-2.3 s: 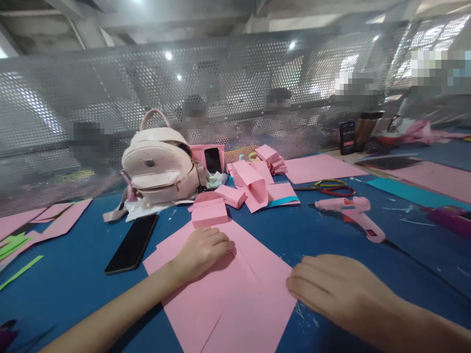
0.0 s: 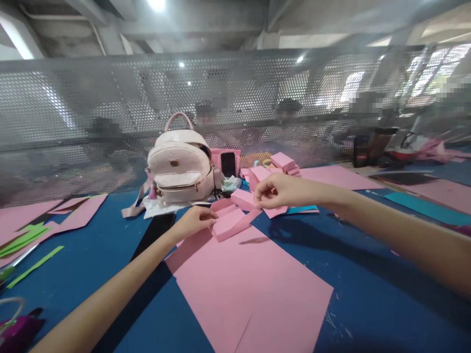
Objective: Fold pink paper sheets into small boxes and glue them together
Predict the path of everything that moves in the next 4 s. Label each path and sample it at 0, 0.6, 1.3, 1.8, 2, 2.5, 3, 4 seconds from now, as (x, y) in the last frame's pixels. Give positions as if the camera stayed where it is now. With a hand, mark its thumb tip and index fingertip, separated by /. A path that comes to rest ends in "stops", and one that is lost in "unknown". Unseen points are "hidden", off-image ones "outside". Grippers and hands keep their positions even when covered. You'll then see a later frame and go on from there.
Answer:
narrow pink paper strip: (238, 213) (230, 219) (232, 225) (233, 227) (233, 228) (232, 228) (232, 226) (240, 221)
left hand: (217, 220)/(219, 220) (220, 226)/(216, 228) (219, 227)/(216, 227) (219, 226)/(217, 227) (219, 227)/(216, 228) (220, 226)/(217, 228) (222, 225)/(217, 225) (234, 224)/(231, 230)
right hand: (258, 207)/(265, 211) (243, 212)/(249, 214) (243, 213)/(253, 218) (246, 216)/(249, 219) (247, 215)/(248, 219) (248, 217)/(248, 218) (248, 214)/(245, 214) (251, 248)/(238, 218)

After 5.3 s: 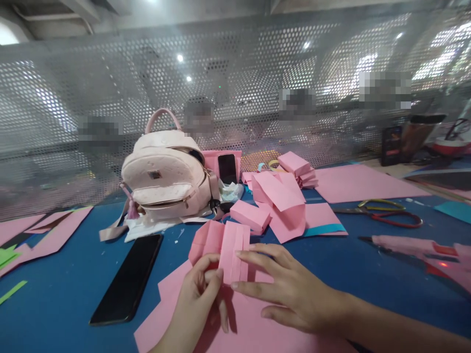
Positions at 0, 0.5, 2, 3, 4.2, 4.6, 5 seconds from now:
pink paper box with handles: (223, 249) (225, 252) (237, 264) (242, 265) (230, 256) stops
left hand: (226, 264)/(227, 265) (227, 265)/(229, 261) (229, 275)/(233, 271) (241, 283)/(237, 285) (219, 263)/(224, 265) (222, 265)/(226, 266) (224, 265)/(228, 267)
right hand: (259, 314)/(232, 285) (256, 293)/(237, 255) (261, 266)/(250, 238) (265, 254)/(250, 236) (268, 275)/(246, 256) (265, 282)/(243, 274) (260, 298)/(238, 288)

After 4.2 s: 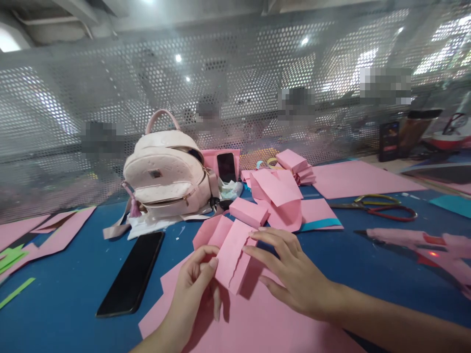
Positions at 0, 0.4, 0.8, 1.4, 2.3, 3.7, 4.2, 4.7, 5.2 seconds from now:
left hand: (219, 257)/(223, 259) (221, 258)/(225, 260) (222, 258)/(227, 260) (236, 272)/(233, 268) (240, 277)/(235, 270) (240, 276)/(233, 270) (239, 273)/(232, 268) (241, 278)/(233, 272) (240, 276)/(233, 271)
right hand: (265, 267)/(244, 249) (262, 274)/(241, 266) (257, 288)/(237, 279) (257, 285)/(237, 282) (262, 262)/(244, 250) (265, 257)/(244, 243) stops

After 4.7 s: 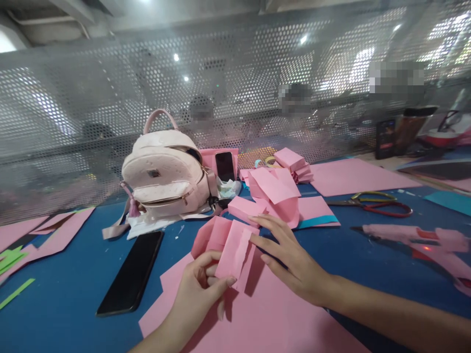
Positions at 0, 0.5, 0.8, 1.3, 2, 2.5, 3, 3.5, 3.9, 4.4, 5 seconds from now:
pink paper box with handles: (228, 249) (228, 249) (226, 247) (228, 255) (228, 249) (234, 253) (234, 255) (234, 253) (234, 250) (228, 257) (223, 264)
left hand: (240, 274)/(232, 269) (239, 273)/(232, 268) (236, 268)/(231, 269) (229, 277)/(227, 260) (234, 268)/(232, 268) (230, 275)/(231, 277) (227, 281)/(236, 277) (230, 274)/(232, 268) (226, 272)/(230, 259) (241, 281)/(249, 280) (237, 285)/(246, 292)
right hand: (265, 254)/(246, 240) (265, 254)/(245, 240) (270, 260)/(246, 252) (275, 277)/(245, 283) (274, 264)/(246, 262) (266, 257)/(264, 236) (263, 252)/(255, 232) (260, 248)/(253, 233) (258, 249)/(251, 235) (252, 286)/(246, 256) (249, 302)/(241, 263)

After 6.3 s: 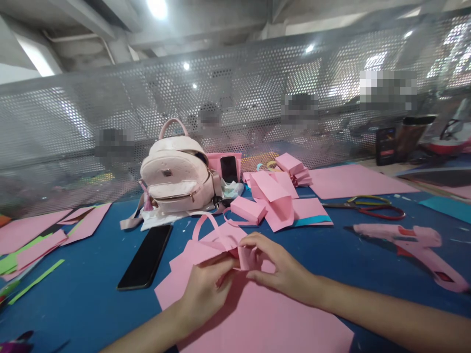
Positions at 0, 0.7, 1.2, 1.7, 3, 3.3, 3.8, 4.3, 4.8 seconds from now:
left hand: (230, 267)/(244, 276) (232, 269)/(244, 279) (237, 261)/(250, 266) (241, 260)/(251, 264) (240, 260)/(246, 261) (239, 260)/(245, 262) (236, 260)/(243, 258) (235, 261)/(239, 260) (235, 261)/(241, 262)
right hand: (245, 275)/(239, 249) (250, 275)/(238, 254) (249, 271)/(240, 254) (246, 267)/(238, 251) (244, 264)/(242, 249) (247, 267)/(242, 250) (253, 268)/(241, 250) (250, 269)/(238, 249) (247, 266)/(239, 250)

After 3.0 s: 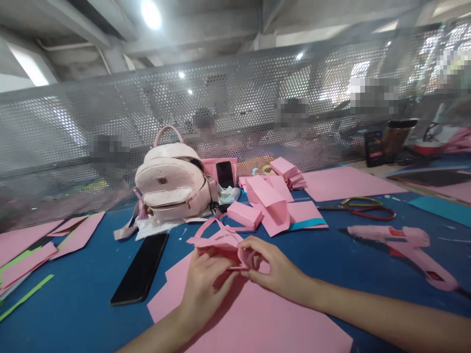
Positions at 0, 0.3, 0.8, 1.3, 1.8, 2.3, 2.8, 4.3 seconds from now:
right hand: (242, 272)/(239, 256) (245, 275)/(239, 257) (251, 275)/(238, 257) (247, 277)/(235, 257) (244, 274)/(236, 257) (245, 275)/(236, 256) (244, 278)/(234, 257) (238, 273)/(234, 256)

